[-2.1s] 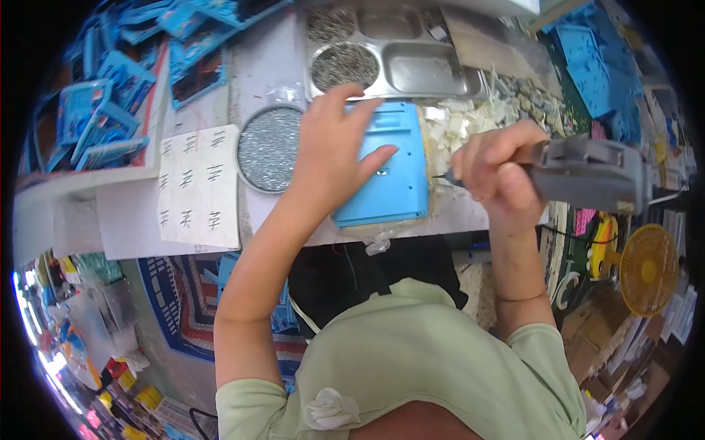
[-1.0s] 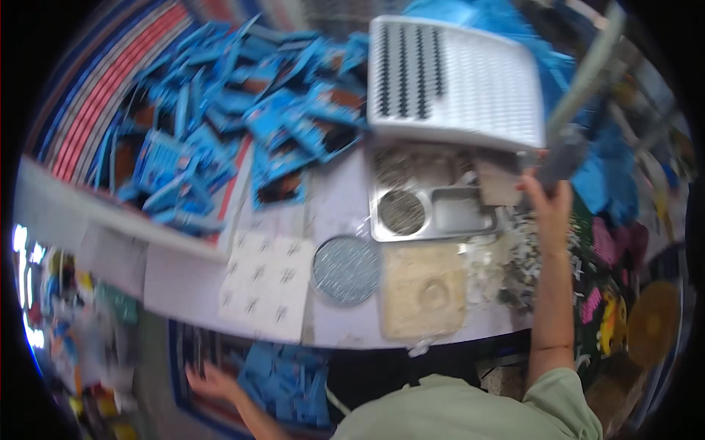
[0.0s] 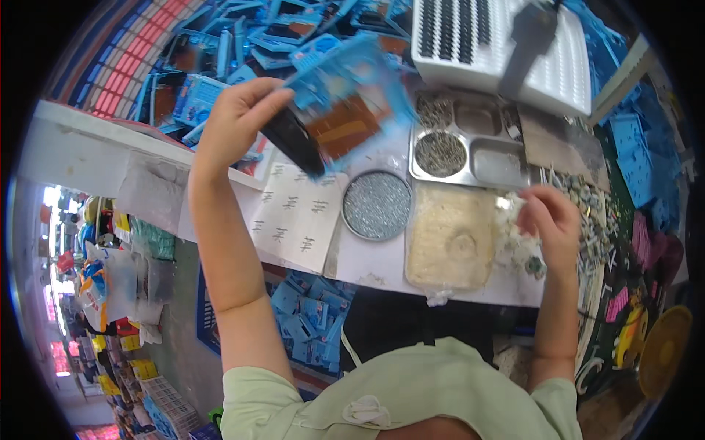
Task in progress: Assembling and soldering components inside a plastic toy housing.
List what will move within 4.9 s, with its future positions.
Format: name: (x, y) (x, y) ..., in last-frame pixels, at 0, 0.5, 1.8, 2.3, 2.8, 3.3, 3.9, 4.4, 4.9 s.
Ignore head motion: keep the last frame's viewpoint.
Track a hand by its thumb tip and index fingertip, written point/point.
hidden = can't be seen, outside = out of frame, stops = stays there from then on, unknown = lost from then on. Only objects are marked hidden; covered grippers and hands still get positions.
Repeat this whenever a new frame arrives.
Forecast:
open blue toy housing with circuit board: (342, 106) (448, 242) (448, 234) stops
left hand: (290, 99)/(293, 105) (461, 177)/(457, 172) (437, 306)/(444, 298) (406, 312)/(401, 311) (416, 289)/(419, 273) (413, 290)/(420, 275) (408, 291)/(421, 280) (410, 292)/(420, 279) (411, 287)/(415, 277)
right hand: (528, 206)/(519, 195) (479, 221)/(460, 201) (456, 283)/(452, 270) (437, 287)/(430, 269) (425, 294)/(423, 275) (470, 270)/(458, 252) (549, 85)/(547, 80) unknown

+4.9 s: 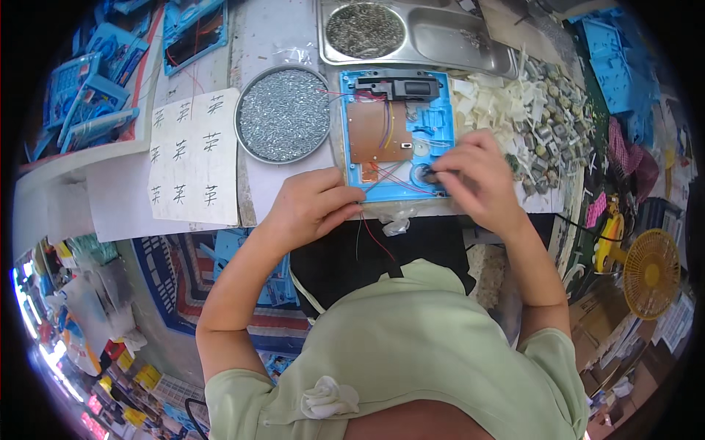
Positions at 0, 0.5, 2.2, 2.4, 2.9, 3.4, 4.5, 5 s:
white plastic latch piece: hidden hidden hidden (542, 135) (521, 144) (480, 197) (502, 165) (446, 148)
left hand: (356, 210)/(359, 197) (352, 213)/(356, 198) (466, 55)/(468, 52) (460, 44)/(461, 38) (448, 45)/(446, 40) (433, 191)/(442, 192) (423, 141)/(423, 137) (397, 121)/(399, 115)
right hand: (448, 173)/(446, 164) (432, 182)/(427, 171) (516, 129)/(518, 117) (528, 145)/(531, 122) (513, 156)/(516, 131) (475, 211)/(475, 190) (503, 180)/(500, 155) (459, 160)/(456, 143)

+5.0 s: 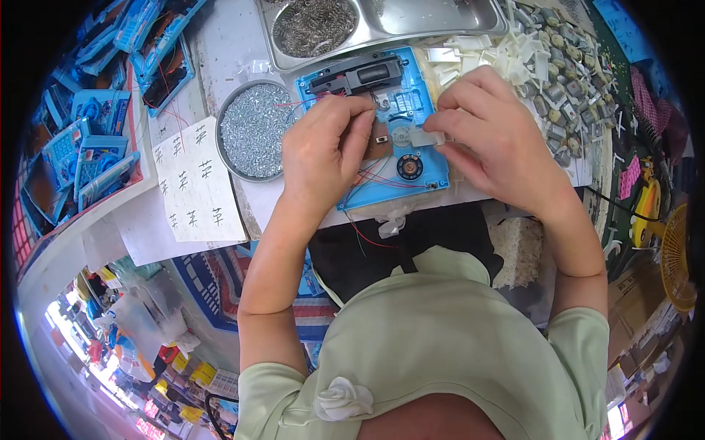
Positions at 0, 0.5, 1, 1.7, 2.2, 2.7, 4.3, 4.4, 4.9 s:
small grey motor: hidden hidden hidden (530, 111) (551, 141) (570, 159) (461, 181) (461, 182) (454, 196)
left hand: (369, 115)/(369, 108) (374, 116)/(372, 111) (359, 118)/(360, 110) (517, 131)/(502, 132) (538, 1)/outside outside (444, 208)/(443, 186) (445, 208)/(443, 187) (430, 200)/(426, 195)
right hand: (450, 145)/(439, 127) (438, 143)/(431, 130) (456, 118)/(460, 97) (527, 135)/(542, 97) (542, 163)/(556, 124) (560, 170)/(577, 135) (465, 206)/(446, 161) (465, 206)/(447, 160) (458, 210)/(460, 190)

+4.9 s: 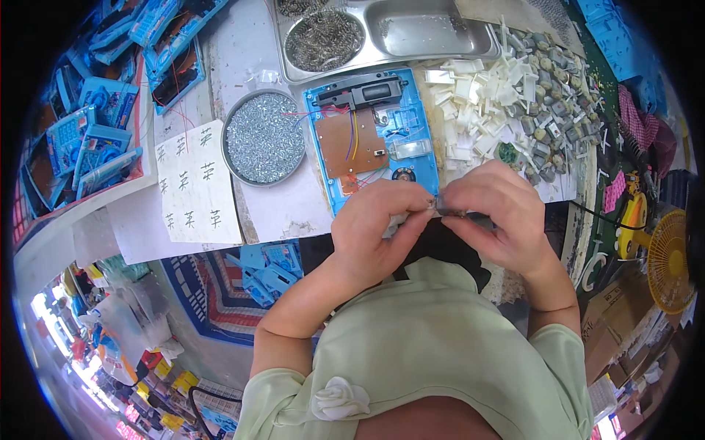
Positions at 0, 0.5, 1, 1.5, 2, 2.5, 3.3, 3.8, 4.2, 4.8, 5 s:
small grey motor: (444, 205) (433, 208) (464, 122) (406, 118) stops
black soldering iron: hidden hidden hidden hidden hidden hidden (619, 198) (504, 175) (490, 168) stops
left hand: (422, 209)/(419, 203) (412, 214)/(412, 205) (413, 152)/(407, 132) (364, 176)/(376, 162) (361, 138)/(371, 122) (385, 125)/(385, 114) (394, 122)/(394, 114) stops
right hand: (447, 218)/(450, 198) (443, 220)/(442, 206) (459, 137)/(466, 110) (416, 125)/(416, 105) (440, 126)/(436, 99) (645, 211)/(640, 200) (635, 231)/(623, 197) (492, 178)/(497, 154) (475, 174)/(481, 150) stops

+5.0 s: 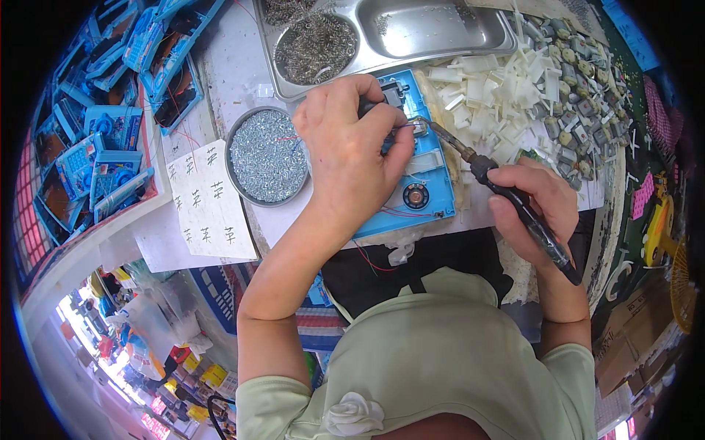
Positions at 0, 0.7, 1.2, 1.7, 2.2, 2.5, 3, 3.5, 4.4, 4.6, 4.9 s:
black soldering iron: (507, 194) (509, 192) (517, 190) (518, 192) (514, 193) (507, 193) (510, 193) (518, 188) (519, 163) (518, 164) (522, 174)
left hand: (398, 131)/(397, 124) (398, 132)/(396, 122) (398, 135)/(396, 127) (397, 136)/(394, 128) (396, 138)/(393, 128) (392, 135)/(392, 124) (393, 135)/(393, 125) (393, 141)/(391, 128) (395, 148)/(395, 133) stops
right hand: (489, 196)/(496, 172) (489, 195)/(497, 171) (501, 195)/(509, 171) (500, 197)/(509, 173) (496, 196)/(502, 174) (488, 196)/(493, 174) (496, 198)/(500, 174) (506, 198)/(513, 172) (513, 186)/(520, 154) (513, 188)/(520, 156) (513, 197)/(523, 168)

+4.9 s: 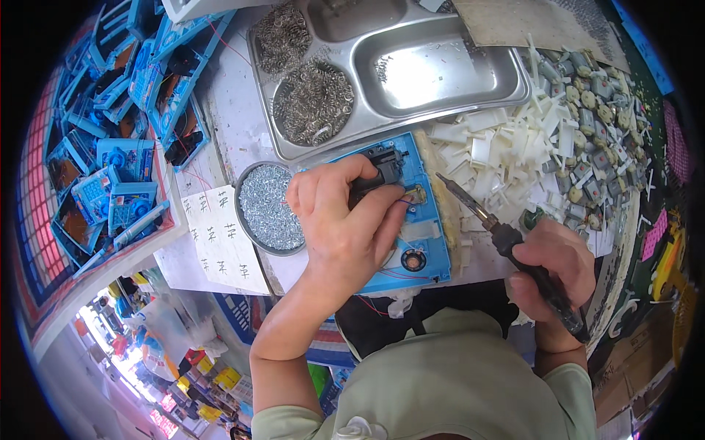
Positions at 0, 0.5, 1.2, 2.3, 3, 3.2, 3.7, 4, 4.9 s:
black soldering iron: (518, 251) (517, 262) (509, 275) (496, 273) (500, 278) (506, 276) (507, 276) (508, 277) (516, 264)
left hand: (395, 208)/(395, 195) (382, 214)/(376, 202) (404, 210)/(406, 203) (400, 206)/(406, 204) (402, 206)/(407, 203) (408, 206)/(405, 206) (401, 208)/(407, 203) (402, 208)/(406, 203) (321, 215)/(315, 212)
right hand: (506, 272)/(519, 247) (506, 275)/(519, 254) (496, 281)/(507, 264) (486, 279)/(490, 264) (489, 282)/(496, 265) (494, 283)/(503, 265) (494, 282)/(504, 264) (495, 283)/(504, 267) (506, 282)/(521, 254)

